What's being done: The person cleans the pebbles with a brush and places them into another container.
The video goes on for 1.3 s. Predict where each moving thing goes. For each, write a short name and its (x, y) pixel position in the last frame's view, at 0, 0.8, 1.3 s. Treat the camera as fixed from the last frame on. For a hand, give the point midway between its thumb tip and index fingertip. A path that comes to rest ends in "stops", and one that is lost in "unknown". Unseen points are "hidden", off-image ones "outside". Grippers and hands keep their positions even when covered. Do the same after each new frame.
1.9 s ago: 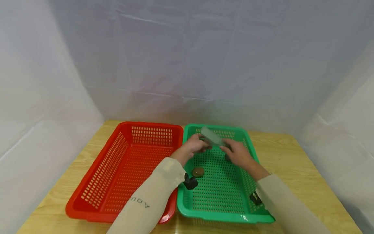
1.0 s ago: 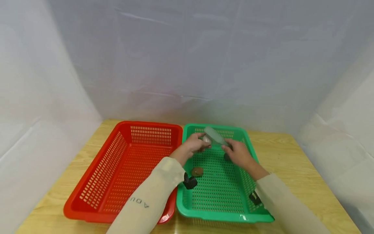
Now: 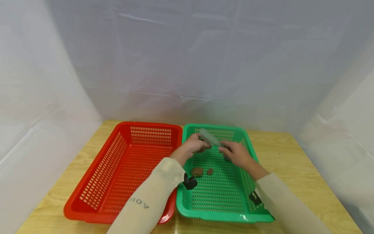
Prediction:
pale blue-grey brush: (215, 142) (218, 140) (221, 135)

